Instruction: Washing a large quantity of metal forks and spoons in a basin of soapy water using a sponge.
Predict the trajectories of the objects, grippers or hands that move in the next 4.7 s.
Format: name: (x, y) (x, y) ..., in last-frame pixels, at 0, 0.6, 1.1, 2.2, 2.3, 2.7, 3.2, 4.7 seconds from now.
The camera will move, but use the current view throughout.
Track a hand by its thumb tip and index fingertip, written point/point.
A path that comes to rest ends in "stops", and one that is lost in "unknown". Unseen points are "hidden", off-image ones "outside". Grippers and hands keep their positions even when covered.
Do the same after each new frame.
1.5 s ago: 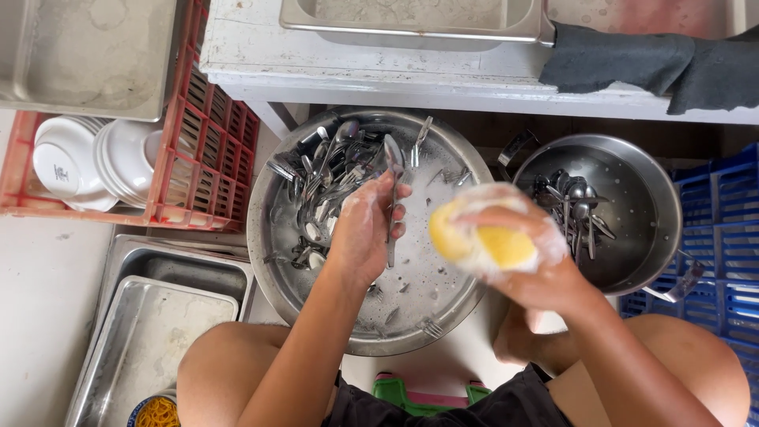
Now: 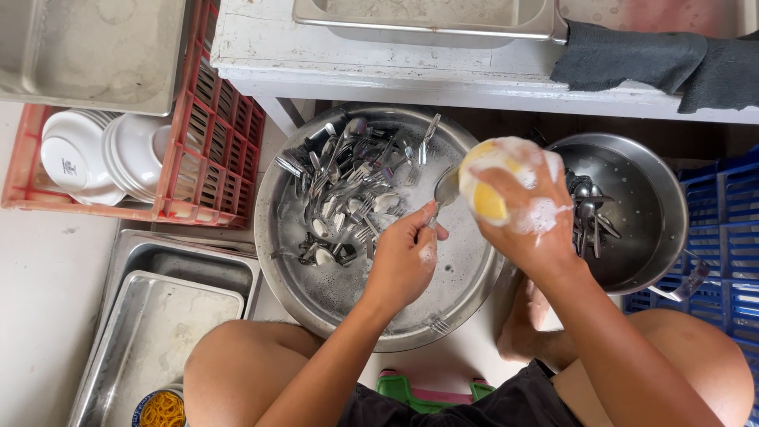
yellow soapy sponge: (491, 181) (499, 177) (494, 174) (459, 208) (472, 196) (459, 210) (483, 199) (486, 205)
metal spoon: (439, 202) (449, 201) (441, 193) (441, 213) (441, 215) (443, 216) (447, 217) (445, 209)
left hand: (427, 232)/(435, 209) (440, 228)/(446, 217) (430, 214)/(445, 236) (424, 221)/(433, 221) (429, 220)/(440, 222) (431, 219)/(438, 226) (437, 223)/(447, 232) (443, 224)/(455, 233)
right hand: (481, 197)/(478, 176) (514, 176)/(504, 149) (529, 165)/(494, 163) (446, 225)/(446, 201) (454, 204)/(461, 180) (447, 225)/(444, 210) (460, 205)/(469, 183) (466, 217)/(470, 191)

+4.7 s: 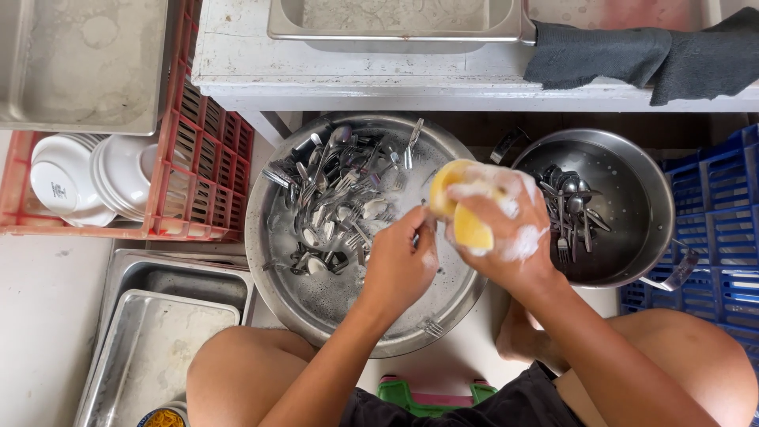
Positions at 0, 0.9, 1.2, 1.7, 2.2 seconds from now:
yellow soapy sponge: (464, 205) (478, 203) (481, 208) (483, 202) (453, 254)
metal spoon: (427, 211) (443, 224) (449, 225) (428, 208) (423, 264)
left hand: (426, 226)/(437, 234) (434, 234)/(443, 253) (438, 238)/(450, 253) (423, 224)/(432, 217) (429, 247)/(425, 247)
right hand: (445, 218)/(448, 193) (460, 212)/(463, 187) (463, 218)/(465, 192) (471, 208)/(483, 188) (452, 275)/(448, 248)

